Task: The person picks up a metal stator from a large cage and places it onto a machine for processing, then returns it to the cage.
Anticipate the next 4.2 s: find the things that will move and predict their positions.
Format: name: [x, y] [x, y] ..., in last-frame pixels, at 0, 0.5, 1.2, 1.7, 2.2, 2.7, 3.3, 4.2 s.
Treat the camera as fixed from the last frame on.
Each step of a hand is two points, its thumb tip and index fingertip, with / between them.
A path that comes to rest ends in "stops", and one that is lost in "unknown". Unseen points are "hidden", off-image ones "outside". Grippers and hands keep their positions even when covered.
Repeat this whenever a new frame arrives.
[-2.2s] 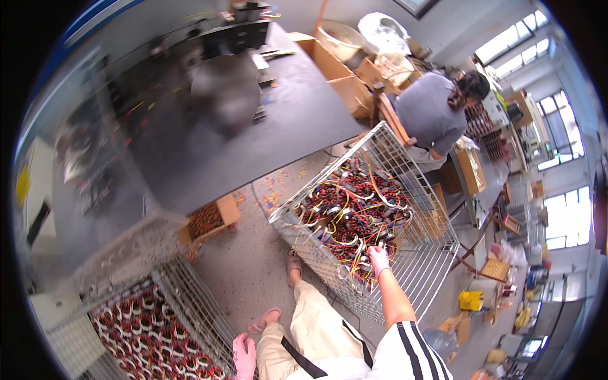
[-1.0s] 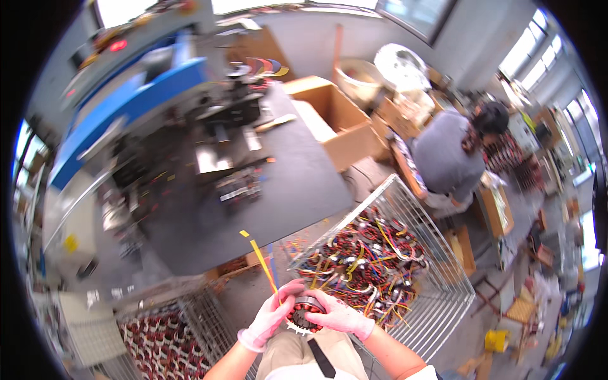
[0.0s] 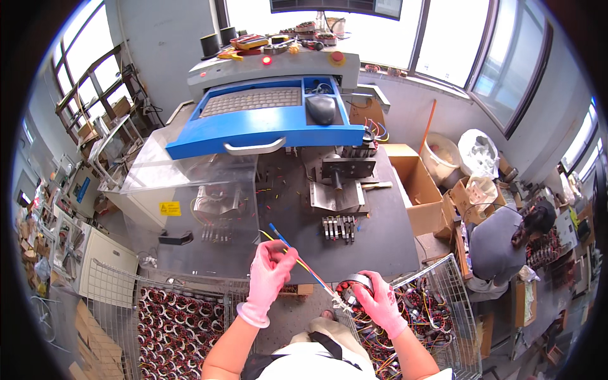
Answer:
metal stator with colored leads: [354, 293] [381, 269] [346, 223] [332, 188] stops
left hand: [290, 251]/[286, 246] [274, 249]/[275, 251] [306, 233]/[308, 232] [324, 230]/[324, 225] [336, 258]/[332, 239] [325, 262]/[331, 247] [284, 205]/[298, 206] [331, 253]/[325, 239]
right hand: [355, 288]/[362, 274] [385, 255]/[385, 249] [347, 221]/[352, 207] [337, 185]/[337, 169] [333, 218]/[334, 220] [334, 220]/[336, 217] [309, 205]/[306, 214] [327, 223]/[330, 219]

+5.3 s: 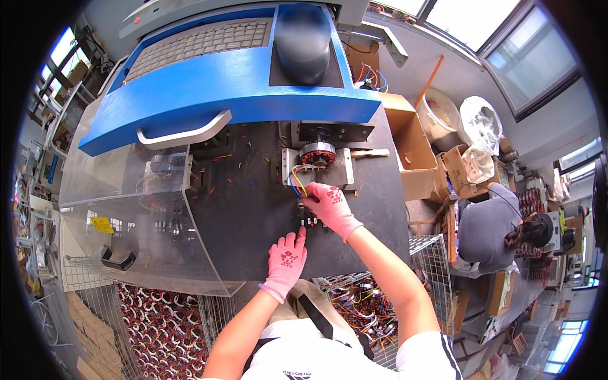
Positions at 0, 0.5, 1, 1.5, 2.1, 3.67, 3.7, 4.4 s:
metal stator with colored leads: [164, 163] [164, 163] [164, 163] [164, 163] [164, 163] [205, 367] [204, 371] outside
clear sliding safety cover: [131, 215] [131, 215] [148, 211] [327, 180] [366, 194] stops
left hand: [303, 251]/[302, 228] [303, 266]/[300, 246] [261, 319]/[260, 308] [199, 286]/[192, 276] [180, 248]/[171, 231] [193, 366]/[202, 343] [194, 369]/[203, 345] outside/[204, 376]
right hand: [306, 199]/[310, 195] [304, 205]/[305, 197] [245, 297]/[241, 288] [434, 259]/[412, 261] [163, 280]/[149, 247] [180, 340]/[179, 333] [180, 348]/[178, 341] outside

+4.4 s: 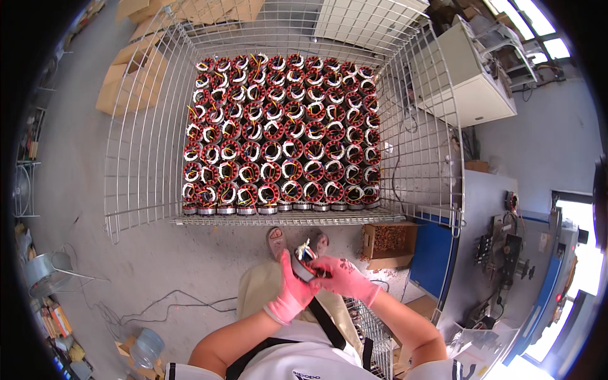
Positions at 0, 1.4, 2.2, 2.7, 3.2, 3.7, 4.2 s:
metal stator with colored leads: [307, 265] [295, 212] [294, 208] hidden hidden hidden hidden
metal stator with colored leads: hidden hidden hidden hidden hidden [329, 376] [383, 374]
left hand: [281, 254]/[313, 254] [252, 208]/[245, 200] [245, 209]/[238, 200] [312, 281]/[318, 271] [335, 326]/[337, 320] [349, 348]/[345, 342] [391, 372]/[392, 365]
right hand: [312, 282]/[311, 268] [299, 217]/[304, 219] [305, 209]/[303, 207] [365, 316]/[363, 312] [334, 379]/[329, 376] [334, 372]/[332, 375] outside/[385, 375]

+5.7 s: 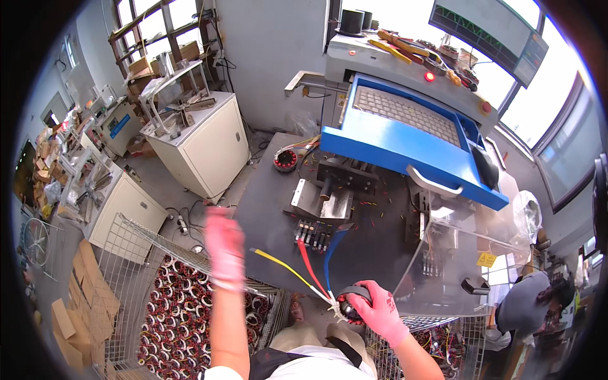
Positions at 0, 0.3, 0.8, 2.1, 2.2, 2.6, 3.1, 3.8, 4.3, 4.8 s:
metal stator with colored leads: [353, 304] [326, 275] [317, 212] [321, 189] stops
left hand: [231, 219]/[241, 219] [192, 204]/[187, 199] [265, 229]/[268, 228] [299, 265]/[304, 248] [301, 265]/[303, 248] [279, 180]/[292, 180] [299, 267]/[299, 245] [242, 180]/[255, 179] [279, 234]/[278, 229] [296, 223]/[300, 215]
right hand: [350, 298]/[358, 285] [324, 267]/[333, 260] [316, 209]/[327, 198] [310, 222]/[313, 220] [309, 223]/[312, 222] [309, 200]/[303, 214] [306, 214]/[309, 215] [299, 213]/[300, 218] [298, 212]/[296, 221] [296, 200]/[291, 206]

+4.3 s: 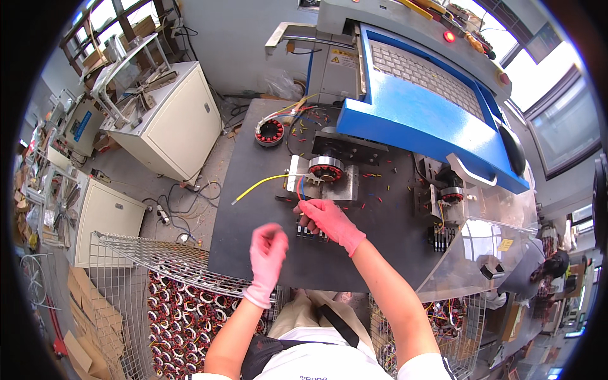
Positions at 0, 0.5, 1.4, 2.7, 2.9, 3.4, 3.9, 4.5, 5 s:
clear sliding safety cover: [483, 242] [483, 242] [483, 242] hidden hidden hidden [472, 174] [422, 217] [303, 210]
left hand: [280, 234]/[277, 227] [305, 227]/[307, 214] [302, 258]/[297, 235] [293, 266]/[268, 243] [287, 257]/[264, 237] [271, 227]/[224, 213] [327, 266]/[305, 251] [423, 316]/[432, 314] [417, 315]/[419, 303]
right hand: [300, 204]/[298, 214] [296, 190]/[289, 197] [310, 211]/[311, 209] unknown

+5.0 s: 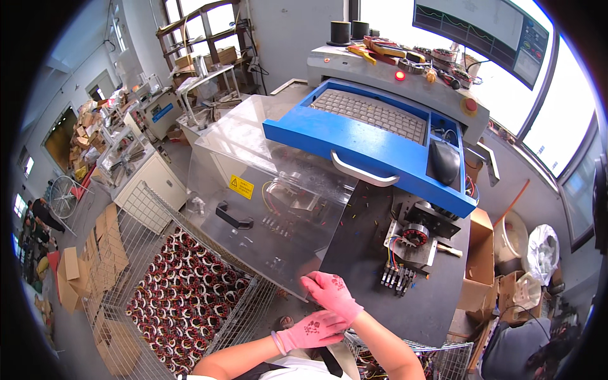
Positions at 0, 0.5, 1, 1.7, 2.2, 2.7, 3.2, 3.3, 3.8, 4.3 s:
metal stator with colored leads: [414, 235] [414, 235] [420, 232] [308, 348] [201, 353] [196, 339] [232, 327] [234, 328] [234, 329] [240, 329]
clear sliding safety cover: [261, 195] [266, 206] stops
left hand: [338, 338]/[344, 327] [381, 306]/[384, 282] [384, 306]/[390, 283] [287, 329]/[321, 331] [190, 345]/[206, 341] [187, 341]/[199, 333] [212, 350]/[204, 349] stops
right hand: [307, 283]/[309, 283] [369, 275]/[382, 259] [413, 233]/[417, 219] [330, 307]/[321, 302] [196, 351]/[196, 347] [193, 345]/[196, 341] [228, 332]/[235, 328] [230, 333]/[237, 328] [234, 331]/[234, 323] [235, 333]/[245, 321]

